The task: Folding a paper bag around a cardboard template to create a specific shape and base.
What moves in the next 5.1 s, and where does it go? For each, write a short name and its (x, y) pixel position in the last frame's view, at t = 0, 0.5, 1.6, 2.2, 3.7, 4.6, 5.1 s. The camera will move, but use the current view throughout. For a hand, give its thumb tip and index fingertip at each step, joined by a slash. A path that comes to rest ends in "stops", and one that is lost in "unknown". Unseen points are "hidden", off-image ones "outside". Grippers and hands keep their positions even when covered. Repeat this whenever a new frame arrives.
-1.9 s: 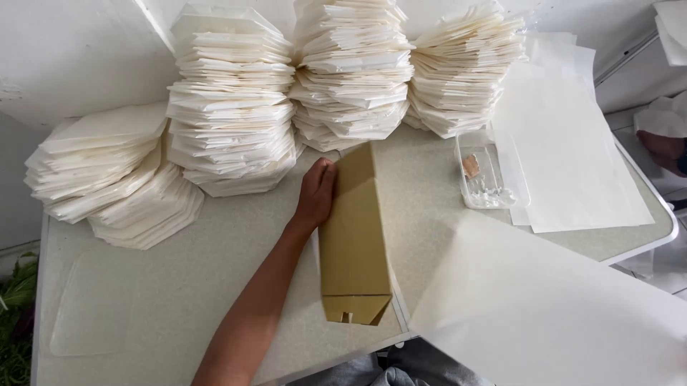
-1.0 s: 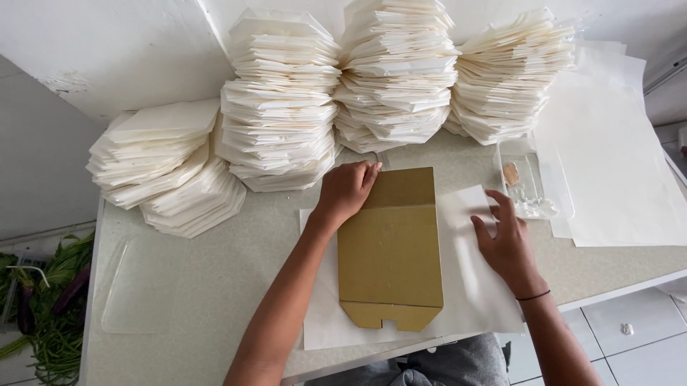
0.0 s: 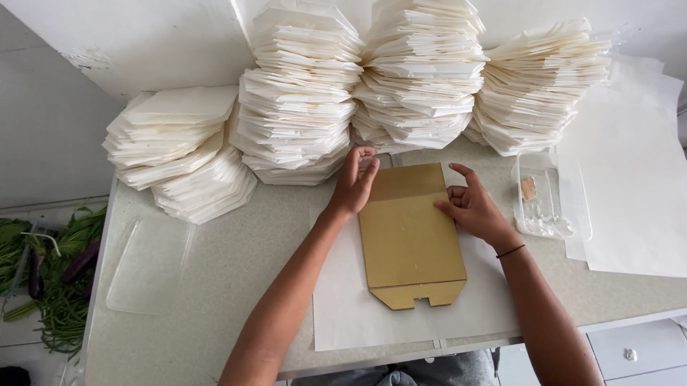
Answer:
gold cardboard template: (410, 236) (403, 235) (407, 237) (409, 234) (407, 234) (403, 223) (403, 225)
white paper sheet: (410, 268) (412, 274) (406, 266) (406, 266) (406, 266) (401, 253) (404, 257)
left hand: (376, 160)/(372, 151) (389, 223)/(371, 187) (365, 211)/(369, 190) (369, 212)/(370, 199) (367, 223)/(374, 199) (364, 215)/(363, 192) (373, 238)/(361, 199)
right hand: (438, 203)/(449, 167) (444, 216)/(450, 175) (448, 210)/(461, 171) (442, 214)/(455, 171) (442, 225)/(444, 188) (465, 214)/(467, 182) (441, 236)/(441, 191)

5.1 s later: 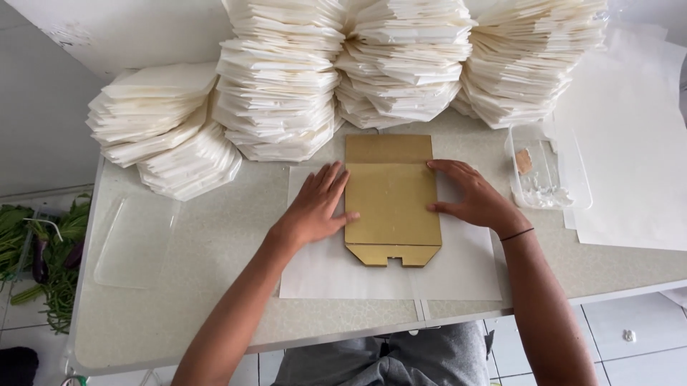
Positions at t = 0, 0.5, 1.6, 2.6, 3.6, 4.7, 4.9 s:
left hand: (361, 212)/(350, 174) (362, 232)/(351, 188) (360, 241)/(354, 191) (358, 244)/(356, 192) (354, 246)/(353, 194) (318, 198)/(296, 173) (307, 186)/(288, 169)

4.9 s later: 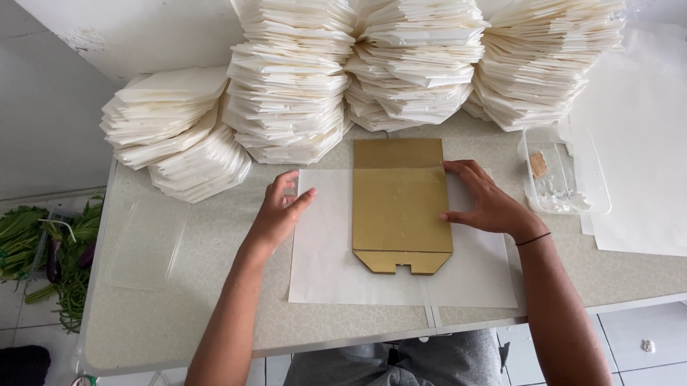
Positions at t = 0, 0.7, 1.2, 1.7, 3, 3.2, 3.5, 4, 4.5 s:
left hand: (315, 190)/(296, 174) (297, 175)/(285, 165) (302, 184)/(340, 180) (371, 225)/(372, 193) (386, 224)/(393, 195) (385, 225)/(392, 194) (387, 225)/(385, 191) (380, 240)/(394, 198) (356, 364)/(399, 326)
right hand: (440, 221)/(442, 166) (440, 220)/(442, 165) (440, 220)/(442, 165) (440, 221)/(442, 166) (414, 235)/(404, 185) (401, 223)/(396, 183) (402, 218)/(407, 165) stops

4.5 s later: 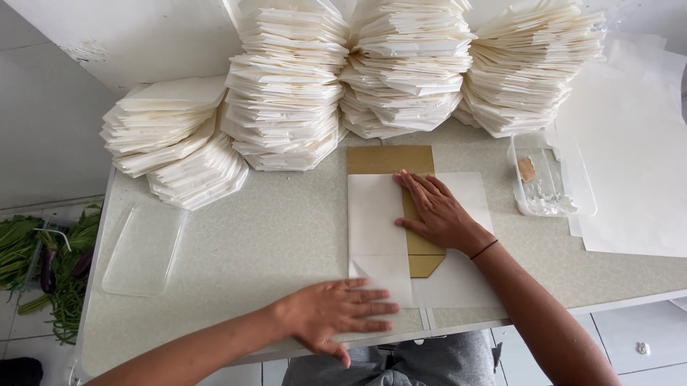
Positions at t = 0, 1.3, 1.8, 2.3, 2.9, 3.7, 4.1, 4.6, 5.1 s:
left hand: (351, 364)/(393, 326) (375, 332)/(403, 292) (371, 288)/(390, 248) (384, 226)/(393, 204) (383, 219)/(391, 206) stops
right hand: (396, 220)/(401, 170) (401, 213)/(402, 173) (404, 213)/(404, 170) (440, 181)/(457, 143) (451, 173)/(461, 155) (449, 176)/(452, 163) (477, 163)/(445, 167) (492, 165)/(462, 147) (444, 171)/(431, 150)

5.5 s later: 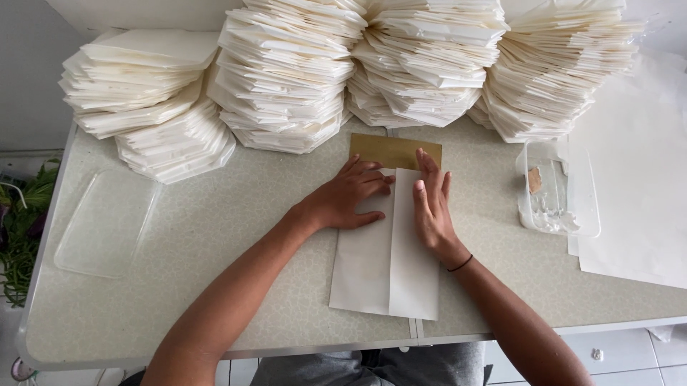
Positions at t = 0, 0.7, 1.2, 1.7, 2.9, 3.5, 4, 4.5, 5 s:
right hand: (418, 182)/(420, 154) (429, 180)/(427, 146) (409, 194)/(413, 162) (404, 200)/(410, 162) (406, 264)/(403, 203) (406, 325)/(393, 318) (396, 330)/(386, 327) (399, 187)/(419, 147) (384, 206)/(407, 166)

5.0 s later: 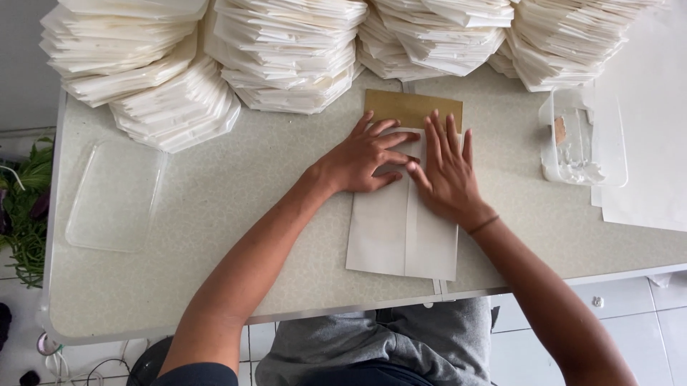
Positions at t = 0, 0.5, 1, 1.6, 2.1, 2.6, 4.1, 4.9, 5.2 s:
left hand: (401, 180)/(408, 164) (399, 177)/(416, 165) (399, 178)/(414, 165) (394, 177)/(414, 159) (394, 174)/(417, 156) (394, 180)/(398, 146) (395, 180)/(391, 157) (396, 180)/(397, 153) (399, 179)/(400, 146)
right hand: (404, 164)/(426, 121) (401, 354)/(408, 276) (408, 215)/(436, 157) (386, 209)/(412, 156) (396, 341)/(412, 274) (456, 268)/(493, 268) (559, 173)/(584, 169) (668, 151)/(565, 162) (494, 138)/(444, 141)

